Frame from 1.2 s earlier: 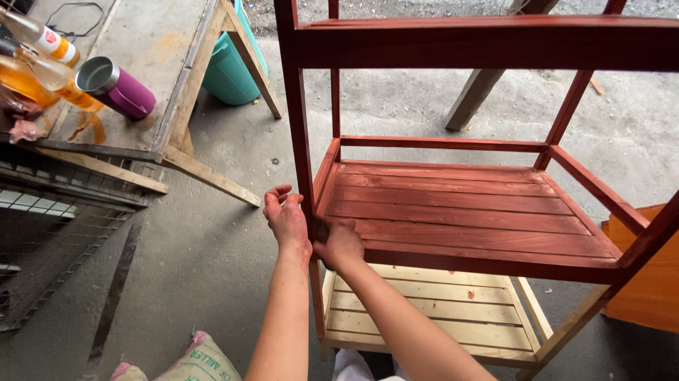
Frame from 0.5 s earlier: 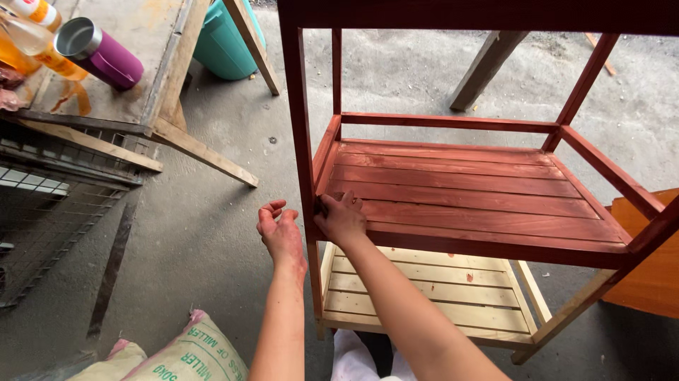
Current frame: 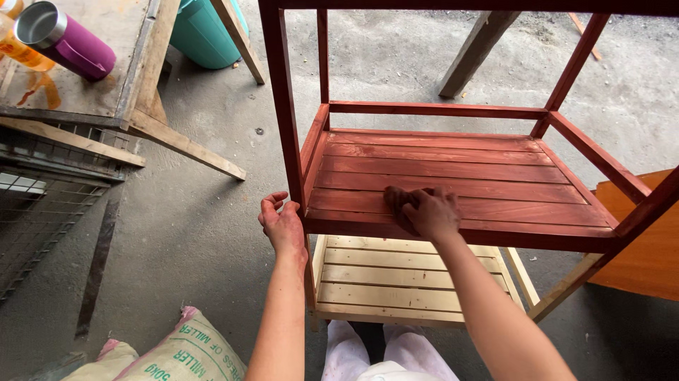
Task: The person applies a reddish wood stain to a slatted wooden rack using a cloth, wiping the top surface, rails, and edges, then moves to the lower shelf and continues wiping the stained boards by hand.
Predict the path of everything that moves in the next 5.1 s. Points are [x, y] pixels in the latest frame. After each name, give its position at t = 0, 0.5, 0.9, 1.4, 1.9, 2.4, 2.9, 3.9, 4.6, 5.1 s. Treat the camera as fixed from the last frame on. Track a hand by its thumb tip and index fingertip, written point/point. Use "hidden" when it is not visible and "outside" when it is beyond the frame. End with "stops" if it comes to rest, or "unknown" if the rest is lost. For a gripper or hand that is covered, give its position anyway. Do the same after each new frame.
dark red-stained cloth: [401, 205] [315, 202] [447, 211] [514, 210] [385, 215] [561, 212] [525, 206] [450, 209] [358, 172] [323, 183]
left hand: [296, 206]/[286, 196] [299, 219]/[291, 208] [364, 210]/[364, 200] [346, 220]/[346, 210] [373, 199]/[374, 189] [415, 205]/[420, 193] [398, 219]/[402, 207] [415, 193]/[426, 194] [341, 196]/[339, 187] [323, 209]/[327, 196]
right hand: [409, 209]/[414, 198] [314, 206]/[312, 192] [456, 213]/[454, 204] [508, 217]/[521, 201] [378, 218]/[377, 205] [559, 217]/[572, 212] [522, 210]/[536, 207] [474, 203]/[462, 191] [356, 172]/[364, 158] [325, 187]/[332, 173]

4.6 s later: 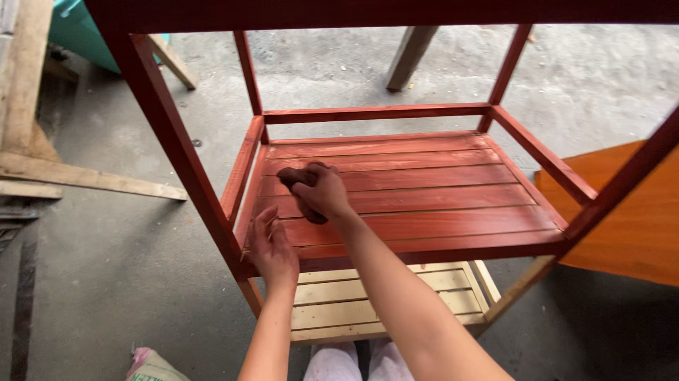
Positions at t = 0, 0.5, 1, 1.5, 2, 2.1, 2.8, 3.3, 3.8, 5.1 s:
dark red-stained cloth: [300, 186] [264, 201] [442, 189] [490, 180] [384, 178] [324, 187] [355, 207] [508, 193] [308, 189] [443, 179]
left hand: [279, 222]/[276, 211] [258, 241]/[260, 226] [327, 222]/[329, 212] [339, 223]/[343, 213] [282, 236]/[284, 222] [255, 247]/[258, 234] [243, 251]/[249, 239] [319, 230]/[325, 220] [273, 252]/[277, 240] [329, 222]/[325, 207]
right hand: [297, 187]/[305, 170] [266, 206]/[272, 188] [445, 192]/[449, 183] [493, 188]/[501, 177] [389, 179]/[383, 161] [326, 188]/[321, 168] [358, 212]/[350, 199] [513, 193]/[523, 182] [302, 197]/[298, 188] [439, 174]/[434, 167]

